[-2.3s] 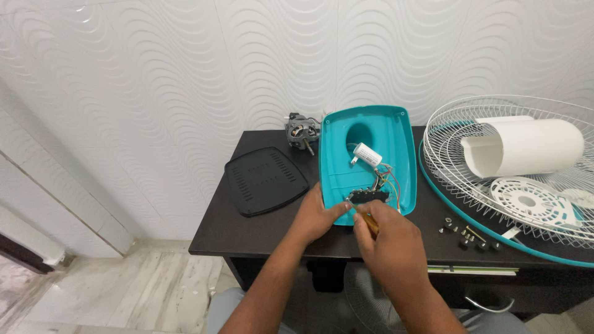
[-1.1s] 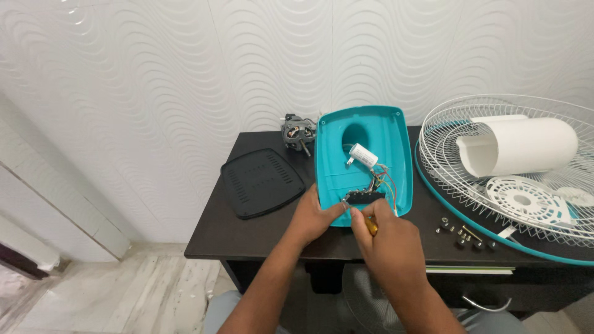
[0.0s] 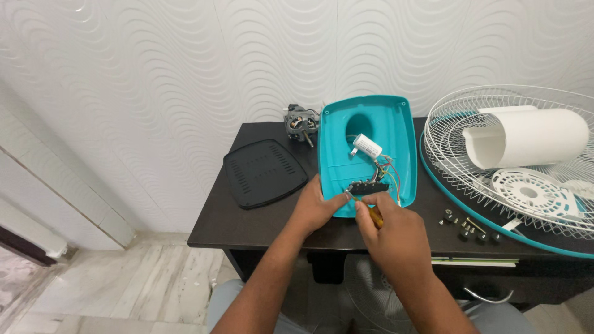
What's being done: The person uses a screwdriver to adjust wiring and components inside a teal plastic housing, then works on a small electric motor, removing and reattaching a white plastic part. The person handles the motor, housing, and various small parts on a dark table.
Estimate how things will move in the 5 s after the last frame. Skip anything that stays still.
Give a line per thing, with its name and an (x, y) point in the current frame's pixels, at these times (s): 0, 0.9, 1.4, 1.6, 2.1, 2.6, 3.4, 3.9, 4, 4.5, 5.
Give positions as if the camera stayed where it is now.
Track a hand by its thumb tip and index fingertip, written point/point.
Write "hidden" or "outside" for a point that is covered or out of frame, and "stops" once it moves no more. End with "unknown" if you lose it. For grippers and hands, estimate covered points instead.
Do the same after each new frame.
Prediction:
yellow-handled screwdriver: (372, 214) (372, 216) (372, 213) (377, 203) (355, 181) (358, 175) (352, 168) (399, 189) (424, 194) (465, 210) (463, 209)
small metal screw: (347, 191) (347, 191) (347, 191) hidden hidden hidden hidden (376, 205) (400, 209) (449, 224) (440, 222)
right hand: (357, 206)/(364, 202) (359, 215)/(355, 203) (359, 210)/(362, 199) (367, 201)/(368, 186) (348, 202)/(343, 188) (344, 197)/(347, 192) (343, 199)/(349, 189) (377, 213)/(379, 203) (400, 216)/(402, 207) (455, 233)/(452, 223) (450, 235)/(447, 224)

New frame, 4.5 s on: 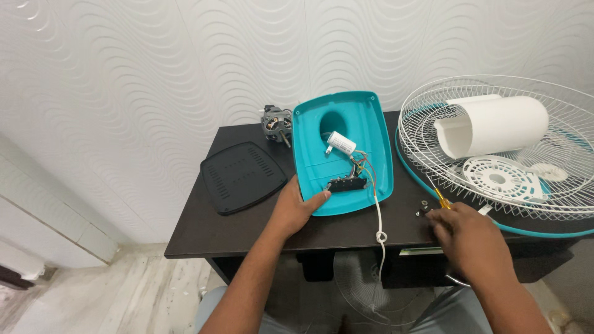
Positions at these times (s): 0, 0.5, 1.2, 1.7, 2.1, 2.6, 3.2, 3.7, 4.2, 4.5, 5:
teal plastic fan base housing: (342, 151) (343, 152) (334, 150) (339, 146) (341, 144) (334, 144) (338, 147) (341, 150) (334, 152) (334, 153) (329, 154)
yellow-handled screwdriver: (443, 201) (441, 201) (377, 193) (372, 173) (371, 171) (369, 170) (375, 170) (353, 170) (353, 171) (352, 174) (362, 170)
black push-button switch block: (347, 185) (347, 185) (347, 185) (347, 185) (341, 177) (342, 179) (337, 183) (331, 184) (332, 187) (332, 188) (340, 186)
left hand: (327, 194)/(318, 178) (328, 194)/(319, 178) (316, 190)/(294, 166) (312, 186)/(289, 176) (307, 187)/(305, 168) (317, 191)/(317, 175) (320, 190)/(320, 176) (322, 192)/(316, 178) (304, 192)/(278, 162) (303, 190)/(288, 164) (299, 196)/(293, 172)
right hand: (434, 225)/(431, 215) (430, 227)/(427, 217) (363, 215)/(362, 203) (354, 193)/(360, 175) (353, 192)/(358, 174) (356, 192)/(358, 174) (357, 191)/(359, 173) (341, 197)/(341, 172) (341, 196)/(340, 174) (340, 196)/(338, 176) (351, 191)/(347, 174)

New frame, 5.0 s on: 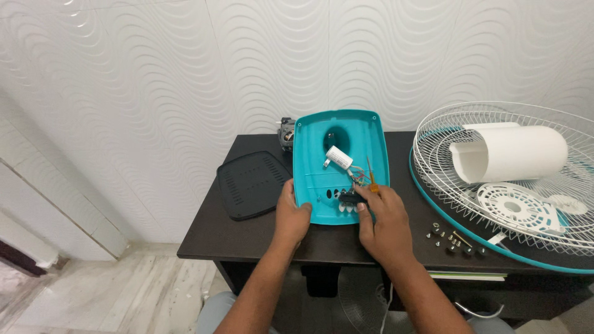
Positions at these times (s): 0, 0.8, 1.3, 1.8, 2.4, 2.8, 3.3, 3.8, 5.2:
teal plastic fan base housing: (341, 166) (347, 168) (354, 165) (354, 165) (341, 166) (350, 166) (351, 167) stops
yellow-handled screwdriver: (373, 185) (377, 183) (379, 183) (382, 182) (365, 212) (356, 195) (359, 194) (356, 194) (354, 196)
black push-button switch block: (353, 199) (356, 205) (362, 206) (357, 205) (328, 215) stops
left hand: (309, 206)/(304, 181) (318, 211)/(316, 188) (324, 197)/(312, 182) (331, 159)/(329, 160) (318, 174)/(319, 171) (330, 179)/(325, 173) (332, 178)/(325, 173) (333, 179)/(326, 174) (335, 184)/(325, 176)
right hand: (361, 205)/(358, 187) (365, 210)/(363, 190) (363, 210)/(363, 187) (362, 211)/(367, 174) (355, 204)/(360, 184) (345, 191)/(351, 181) (348, 188)/(352, 181) (343, 186)/(349, 183) (345, 199)/(347, 187)

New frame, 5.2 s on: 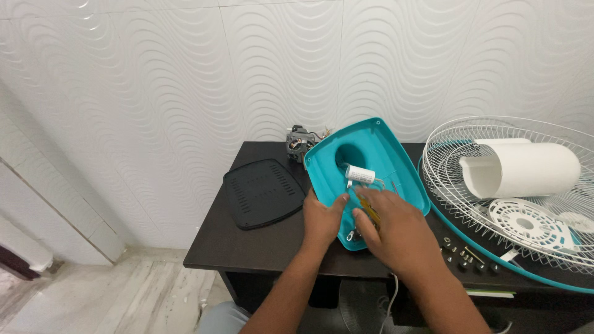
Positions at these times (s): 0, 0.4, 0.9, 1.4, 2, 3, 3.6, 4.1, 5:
yellow-handled screwdriver: (368, 210) (370, 209) (372, 205) (369, 205) (370, 204) (376, 206) (375, 208) (376, 210) (381, 208)
right hand: (360, 213)/(361, 200) (359, 207)/(363, 196) (359, 202)/(368, 195) (356, 200)/(362, 187) (355, 206)/(362, 194) (362, 202)/(368, 197) (361, 203)/(372, 200) (355, 200)/(368, 190) (366, 202)/(371, 189)

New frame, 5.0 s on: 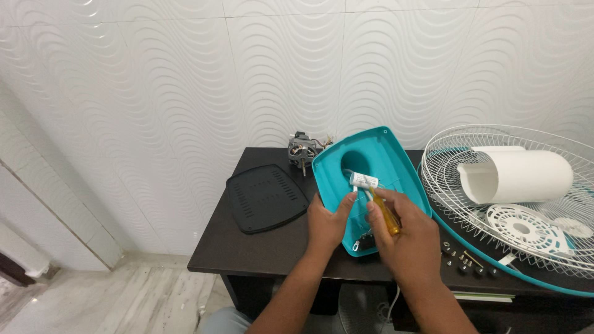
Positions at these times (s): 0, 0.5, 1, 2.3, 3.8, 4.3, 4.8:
yellow-handled screwdriver: (385, 212) (378, 177) (375, 175) (392, 185) (391, 207) (387, 202) (407, 205)
white cylindrical capacitor: (364, 181) (364, 181) (360, 179) (366, 188) (372, 204) stops
small metal screw: hidden hidden hidden hidden hidden (368, 219) (384, 213)
left hand: (355, 193)/(343, 192) (351, 194)/(343, 192) (350, 196)/(342, 195) (352, 197)/(342, 192) (358, 195)/(338, 185) (366, 206)/(337, 178) (368, 208)/(338, 178)
right hand: (370, 206)/(375, 193) (354, 198)/(363, 192) (355, 194)/(360, 192) (373, 200)/(372, 197) (369, 222)/(373, 221) (367, 223)/(371, 217) (383, 217)/(389, 215)

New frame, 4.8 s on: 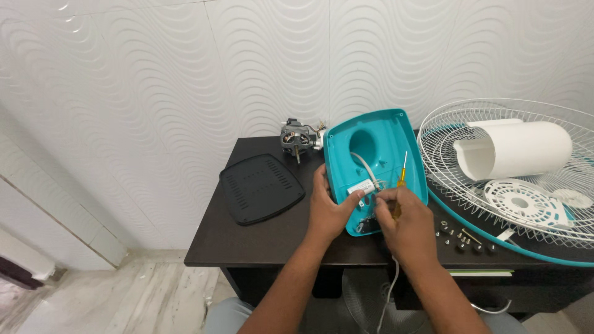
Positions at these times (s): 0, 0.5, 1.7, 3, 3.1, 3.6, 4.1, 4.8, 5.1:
yellow-handled screwdriver: (400, 186) (463, 192) (451, 218) (400, 180) (399, 180) (395, 188) (401, 183) (382, 186) (391, 192)
small metal screw: (377, 196) (438, 207) (441, 245) (447, 248) stops
left hand: (361, 192)/(329, 164) (352, 189)/(327, 166) (351, 187)/(326, 164) (345, 187)/(324, 166) (345, 185)/(325, 165) (350, 190)/(331, 170) (355, 190)/(345, 179) (359, 190)/(349, 180) (338, 179)/(340, 178)
right hand: (377, 200)/(382, 197) (445, 219)/(442, 208) (448, 254)/(444, 242) (367, 208)/(385, 176) (368, 209)/(383, 178) (371, 206)/(380, 182) (367, 205)/(386, 178) (366, 209)/(370, 199) (371, 206)/(376, 198)

